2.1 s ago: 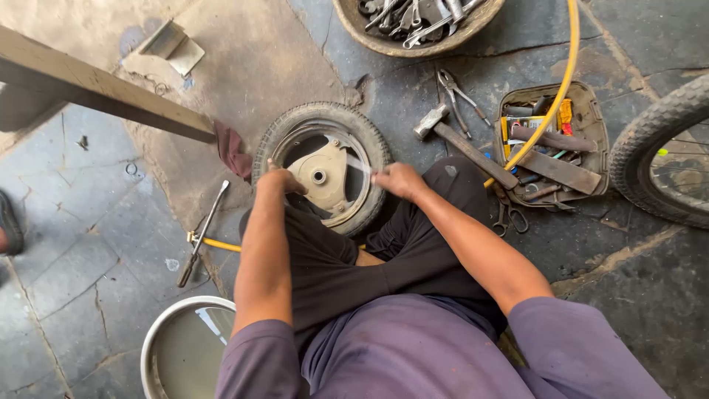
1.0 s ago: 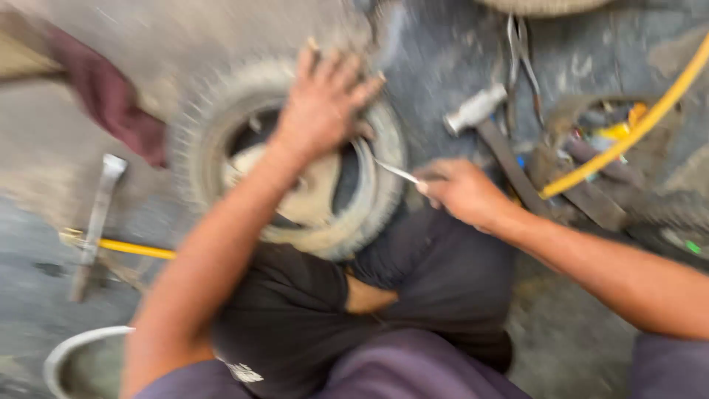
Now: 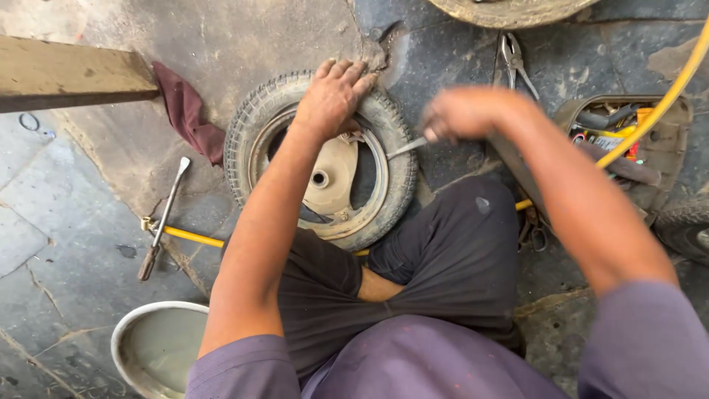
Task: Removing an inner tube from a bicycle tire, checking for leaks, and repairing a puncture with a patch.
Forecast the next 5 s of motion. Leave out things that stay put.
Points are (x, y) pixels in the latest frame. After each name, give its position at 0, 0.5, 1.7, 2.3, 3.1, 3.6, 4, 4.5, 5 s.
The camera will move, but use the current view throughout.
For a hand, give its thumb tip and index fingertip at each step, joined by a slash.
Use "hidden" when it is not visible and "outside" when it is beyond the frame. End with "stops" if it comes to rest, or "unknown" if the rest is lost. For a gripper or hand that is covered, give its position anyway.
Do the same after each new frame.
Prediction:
small scooter wheel with tire: (320, 166) (320, 162) (307, 151) (315, 153) (304, 137) (343, 183) (341, 192) (351, 190) (355, 191)
flat tire lever with dark red handle: (410, 146) (434, 197) (417, 142) (419, 154) (395, 161) (402, 188) (389, 174) (379, 154) (397, 165)
left hand: (356, 130)/(374, 73) (357, 127)/(378, 70) (354, 120)/(378, 59) (361, 123)/(374, 68) (368, 86)/(379, 60) (377, 111)/(398, 92) (366, 135)/(379, 94) (350, 150)/(337, 97) (355, 153)/(339, 89)
right hand: (425, 135)/(421, 131) (461, 216)/(459, 202) (443, 143)/(434, 136) (439, 158)/(426, 160) (393, 180)/(393, 176) (364, 209)/(380, 199) (372, 202)/(384, 185) (370, 185)/(377, 178) (408, 201)/(405, 168)

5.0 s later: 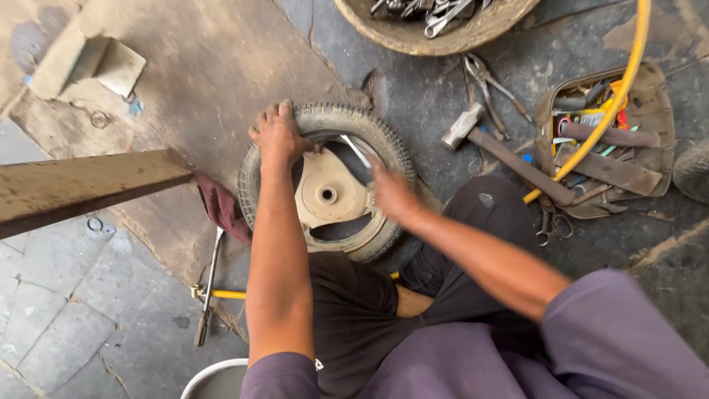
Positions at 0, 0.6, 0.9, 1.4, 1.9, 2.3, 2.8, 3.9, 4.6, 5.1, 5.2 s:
small scooter wheel with tire: (327, 187) (324, 189) (330, 189) (311, 185) (299, 172) (291, 165) (280, 171) (308, 192) (334, 200) (349, 212) (358, 213)
flat tire lever with dark red handle: (359, 154) (363, 156) (381, 188) (386, 167) (386, 152) (373, 141) (375, 145) (360, 189) (379, 179) (353, 152) (356, 151)
left hand: (317, 153)/(287, 101) (315, 155)/(284, 97) (312, 152)/(281, 95) (344, 136)/(326, 92) (345, 124)/(321, 77) (342, 124)/(321, 79) (338, 128)/(317, 76) (353, 147)/(340, 100) (360, 161)/(346, 99) (325, 167)/(279, 160) (330, 170)/(279, 166)
right hand: (380, 184)/(368, 155) (377, 177)/(384, 175) (416, 196)/(409, 188) (404, 175)/(403, 185) (409, 148)/(401, 153) (389, 145)/(385, 150) (395, 140)/(394, 151) (342, 213)/(348, 207) (388, 212)/(398, 201) (375, 147)/(380, 143) (383, 149)/(380, 140)

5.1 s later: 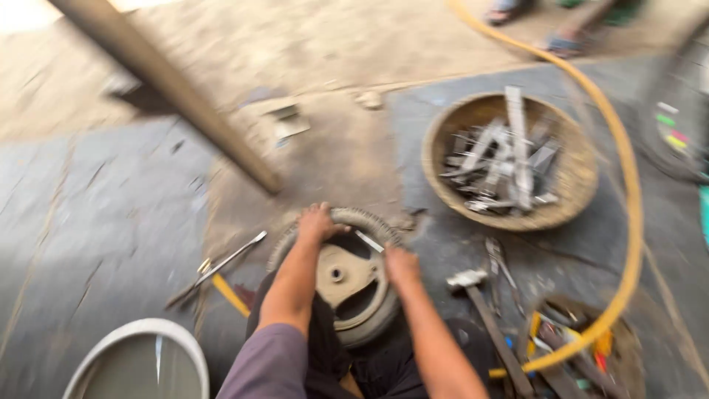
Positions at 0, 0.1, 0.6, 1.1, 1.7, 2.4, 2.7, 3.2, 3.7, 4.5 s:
small scooter wheel with tire: (336, 275) (340, 281) (352, 265) (320, 282) (320, 300) (320, 297) (318, 304) (318, 309) (306, 311) (333, 321)
flat tire lever with dark red handle: (371, 243) (373, 244) (441, 260) (389, 276) (383, 284) (375, 277) (364, 285) (366, 316) (392, 343) (404, 337)
left hand: (348, 231)/(327, 208) (349, 235)/(324, 210) (356, 219)/(346, 189) (364, 248)/(355, 227) (369, 260)/(359, 237) (367, 260)/(360, 238) (367, 263)/(362, 240) (365, 252)/(360, 236) (343, 245)/(341, 221) (257, 298)/(274, 308)
right hand: (386, 251)/(391, 254) (390, 255)/(393, 250) (445, 289)/(450, 283) (403, 282)/(407, 282) (396, 284)/(399, 284) (383, 284)/(377, 292) (357, 298)/(363, 301) (347, 345)/(358, 335) (362, 354)/(374, 358) (389, 350)/(386, 352)

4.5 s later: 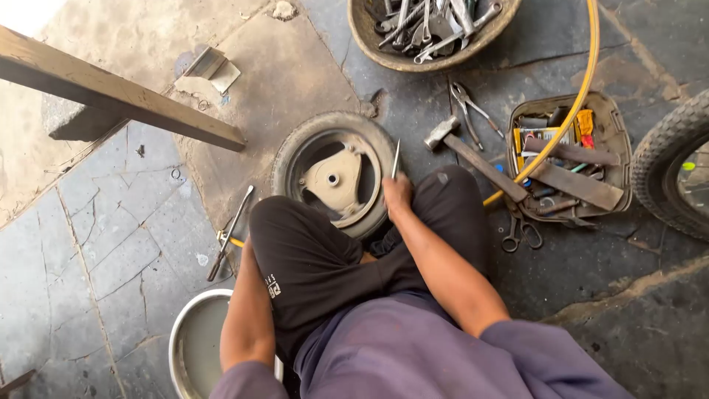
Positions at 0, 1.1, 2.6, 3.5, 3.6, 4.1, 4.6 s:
small scooter wheel with tire: (333, 177) (349, 165) (333, 167) (345, 165) (343, 165) (340, 196) (353, 196)
flat tire lever with dark red handle: (395, 162) (411, 153) (390, 136) (407, 139) (416, 138) (389, 131) (387, 128)
left hand: (266, 196)/(287, 204) (326, 155)/(288, 139) (274, 201)/(269, 190) (351, 106)/(333, 70) (354, 108)/(335, 74) (353, 128)/(338, 103) (369, 130)/(353, 115)
right hand: (388, 177)/(387, 181) (403, 170)/(402, 169) (380, 159)/(390, 138) (407, 160)/(416, 141) (410, 158)/(416, 151) (399, 142)/(403, 138) (400, 123)/(403, 127)

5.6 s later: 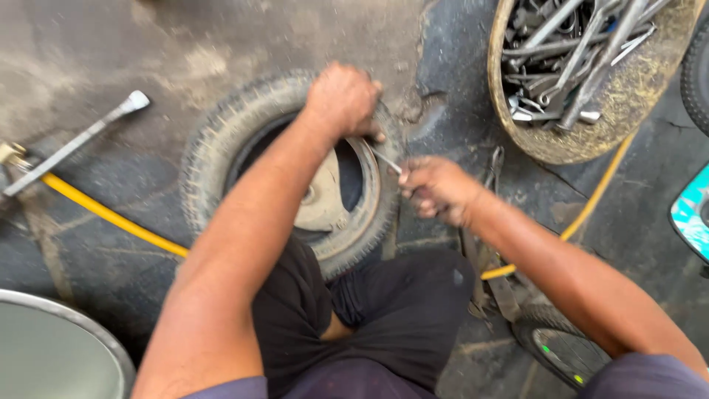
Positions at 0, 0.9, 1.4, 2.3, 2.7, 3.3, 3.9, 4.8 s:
small scooter wheel with tire: (290, 180) (296, 171) (285, 154) (295, 119) (290, 64) (290, 64) (276, 82) (275, 113)
flat tire lever with dark red handle: (389, 163) (353, 173) (356, 151) (403, 179) (382, 149) (419, 129) (392, 158) (375, 145)
left hand: (378, 140)/(363, 99) (388, 117)/(361, 96) (383, 104)/(373, 53) (271, 115)/(241, 61) (197, 79)/(176, 46) (169, 132)/(170, 110) (373, 126)/(364, 86) (395, 111)/(346, 108)
right hand: (403, 181)/(401, 177) (331, 194)/(356, 168) (354, 189)/(367, 158) (383, 191)/(385, 192) (362, 160)/(358, 159) (401, 147)/(395, 140) (399, 182)/(391, 167) (366, 159)/(370, 158)

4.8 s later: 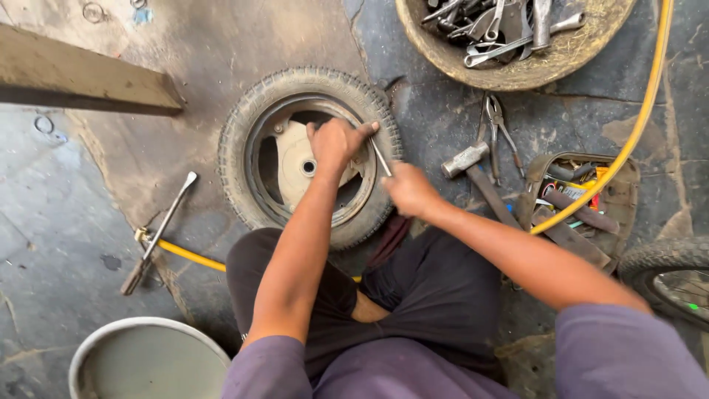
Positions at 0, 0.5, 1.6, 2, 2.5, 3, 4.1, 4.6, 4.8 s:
small scooter wheel with tire: (309, 162) (310, 160) (317, 152) (331, 161) (317, 122) (311, 126) (256, 164) (290, 130) (325, 105)
flat tire lever with dark red handle: (381, 158) (393, 137) (389, 132) (365, 141) (406, 181) (421, 134) (431, 189) (431, 189) hidden
left hand: (377, 125)/(343, 139) (375, 117)/(343, 130) (362, 131)/(350, 120) (366, 134)/(359, 125) (364, 111)/(351, 97) (364, 121)/(345, 110) (282, 237)/(272, 209) (161, 123)/(156, 122) (221, 78)/(217, 68)
right hand: (376, 173)/(382, 171) (418, 141)/(406, 139) (402, 144)/(388, 146) (340, 173)/(349, 157) (415, 223)/(418, 210) (412, 162)/(416, 152) (350, 245)/(359, 193) (380, 218)/(397, 155) (418, 191)/(449, 143)

